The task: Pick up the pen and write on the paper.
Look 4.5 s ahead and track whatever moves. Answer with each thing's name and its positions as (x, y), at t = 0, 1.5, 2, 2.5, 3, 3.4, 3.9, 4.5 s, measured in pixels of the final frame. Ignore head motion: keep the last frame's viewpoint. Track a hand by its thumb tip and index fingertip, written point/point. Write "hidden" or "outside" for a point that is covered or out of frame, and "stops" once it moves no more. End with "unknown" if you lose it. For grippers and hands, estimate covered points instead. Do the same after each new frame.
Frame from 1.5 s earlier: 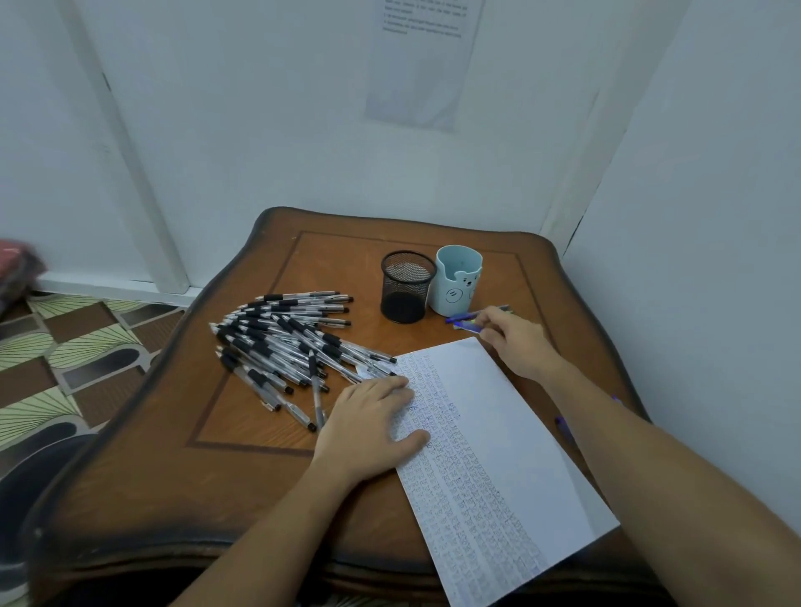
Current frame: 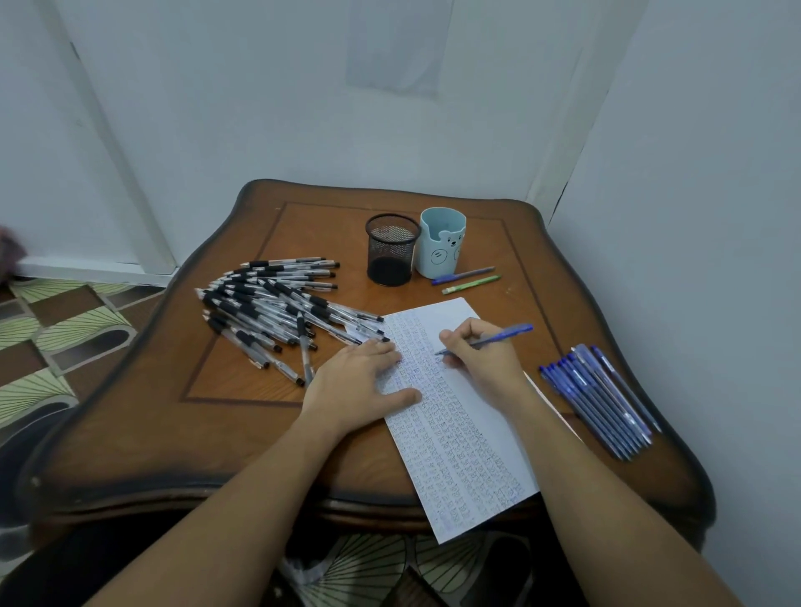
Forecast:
blue ballpoint pen: (486, 339) (487, 341) (488, 341) (489, 342) (513, 332) (480, 328) (550, 322) (627, 389)
right hand: (441, 332)/(452, 347) (452, 351)/(474, 359) (451, 351)/(476, 360) (455, 351)/(479, 359) (481, 319)/(484, 343) (474, 306)/(468, 304) (539, 315)/(537, 310) (624, 366)/(611, 364)

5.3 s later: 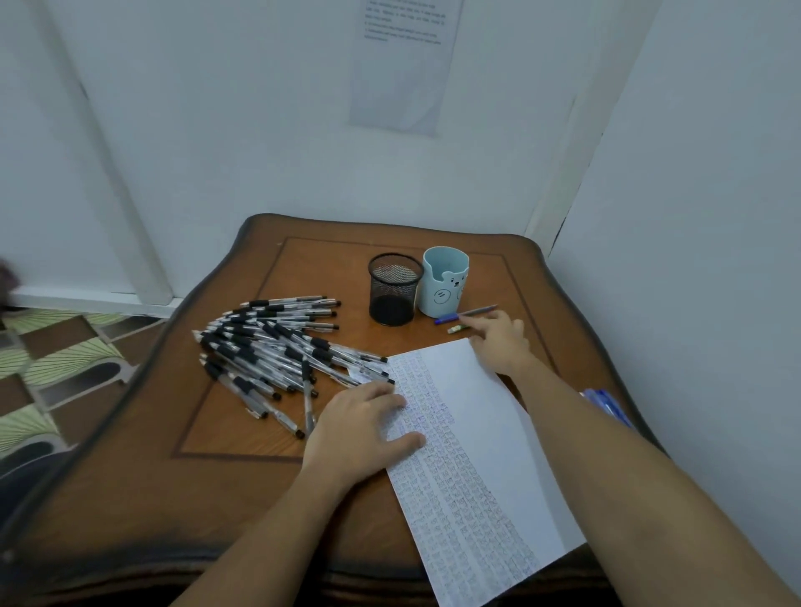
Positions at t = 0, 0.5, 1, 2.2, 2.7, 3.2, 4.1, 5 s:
green patterned pen: (473, 324) (483, 334) (504, 377) (492, 391) (493, 390) (507, 377) (411, 360) hidden
left hand: (426, 433)/(407, 395) (426, 434)/(407, 397) (426, 435)/(407, 397) (427, 436)/(407, 398) (427, 434)/(407, 398) (427, 434)/(407, 397) (358, 396)/(355, 358) outside
right hand: (474, 332)/(459, 316) (463, 317)/(463, 327) (453, 357)/(472, 378) (454, 399)/(480, 409) (456, 398)/(481, 409) (474, 348)/(473, 386) (409, 362)/(397, 332) outside

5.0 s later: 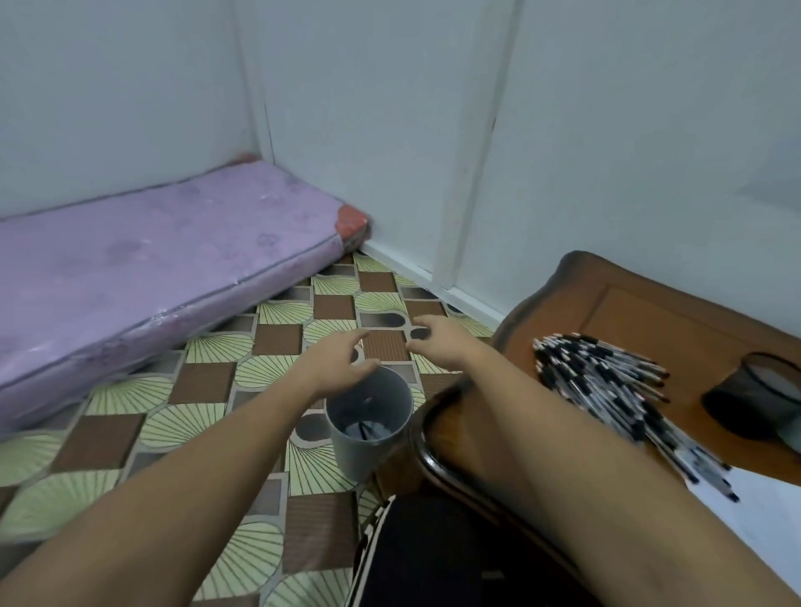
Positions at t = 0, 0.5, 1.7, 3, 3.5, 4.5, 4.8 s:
left hand: (382, 360)/(371, 326) (567, 391)/(556, 353) outside/(757, 509) outside/(756, 515) outside/(752, 513) (793, 569)/(747, 514) (790, 566)/(748, 515)
right hand: (406, 342)/(412, 315) (599, 392)/(594, 352) outside outside outside outside outside

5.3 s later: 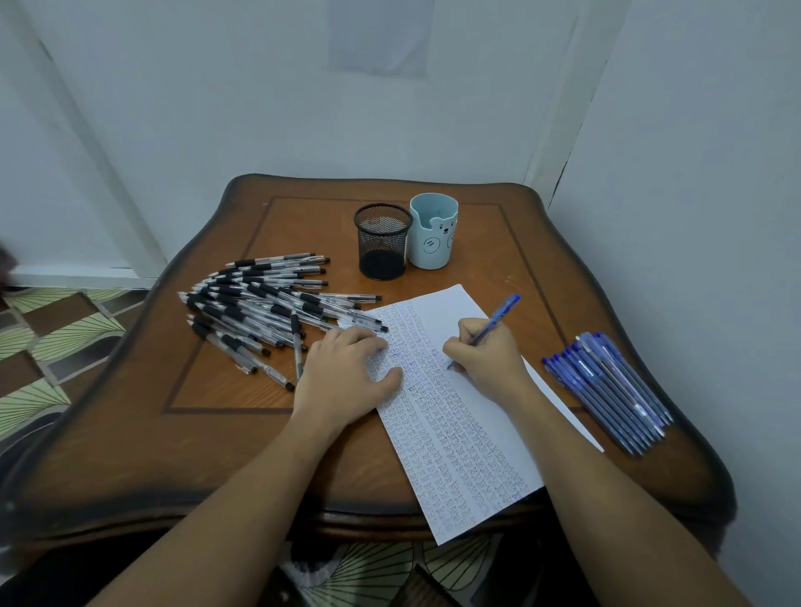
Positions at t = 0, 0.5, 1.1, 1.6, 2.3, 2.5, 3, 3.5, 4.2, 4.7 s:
blue ballpoint pen: (484, 330) (488, 328) (489, 327) (485, 319) (505, 338) (563, 336) (640, 372) (635, 372) (635, 372) hidden
clear pen with black grip: hidden hidden hidden hidden hidden hidden hidden hidden (351, 321) (482, 326)
left hand: (401, 365)/(387, 341) (401, 365)/(387, 341) (401, 366)/(387, 341) (401, 368)/(387, 343) (405, 364)/(390, 340) (429, 401)/(387, 338) (417, 404)/(385, 346) (413, 432)/(374, 349) (398, 424)/(370, 353) (388, 422)/(372, 352)
right hand: (448, 347)/(473, 357) (451, 343)/(472, 357) (457, 340)/(476, 350) (484, 291)/(465, 297) (486, 319)/(482, 320) (545, 327)/(541, 315) (627, 348)/(619, 350) (629, 335)/(624, 328) (381, 330)/(377, 337) (494, 266)/(481, 256)

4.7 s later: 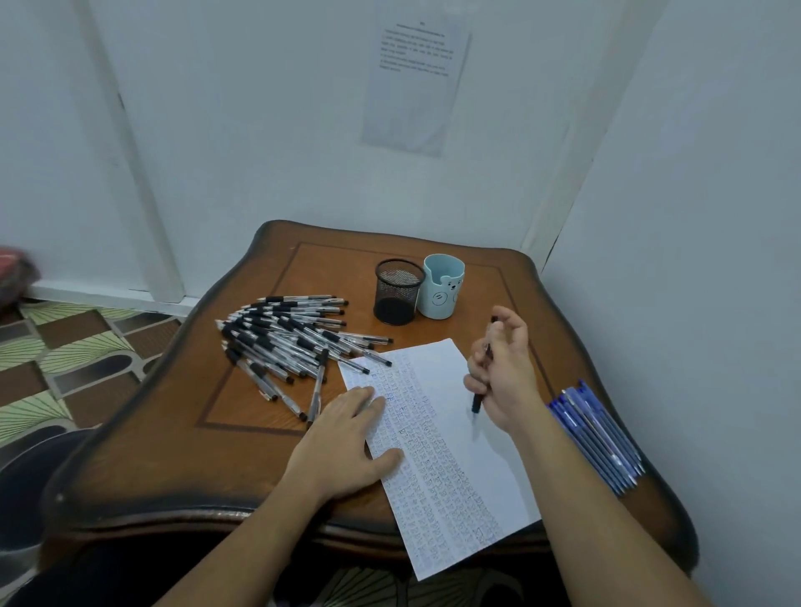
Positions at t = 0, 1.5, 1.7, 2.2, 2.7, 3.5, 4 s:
clear pen with black grip: (483, 372) (478, 393) stops
right hand: (495, 322)/(485, 314) (441, 399)/(464, 409) (442, 397)/(466, 408) (442, 399)/(468, 406) (443, 397)/(467, 407) (447, 397)/(469, 406) (449, 393)/(471, 406)

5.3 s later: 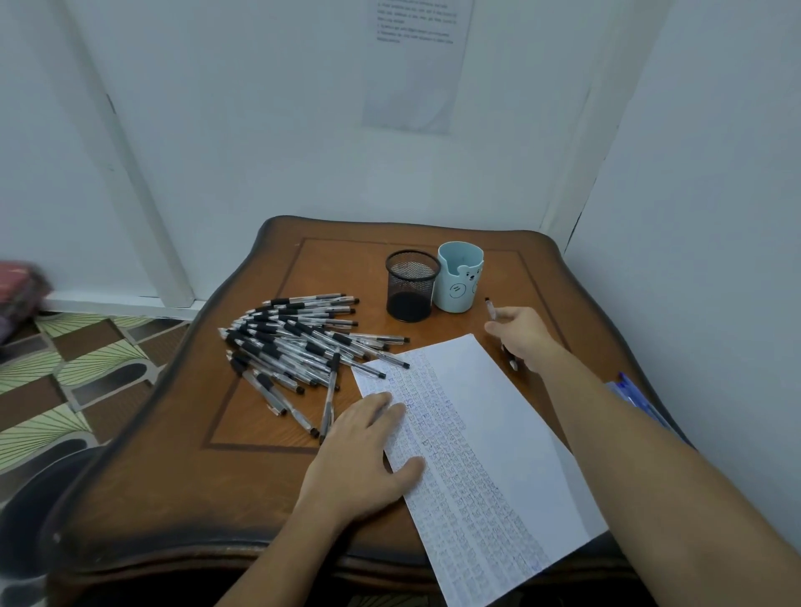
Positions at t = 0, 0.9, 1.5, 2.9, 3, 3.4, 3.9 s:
clear pen with black grip: (374, 352) (397, 338) (512, 374) (509, 397) stops
right hand: (488, 320)/(492, 308) (426, 332)/(426, 333) (514, 299)/(507, 311) (466, 406)/(491, 415) (465, 406)/(493, 416) (467, 407)/(494, 415) (470, 407)/(499, 416)

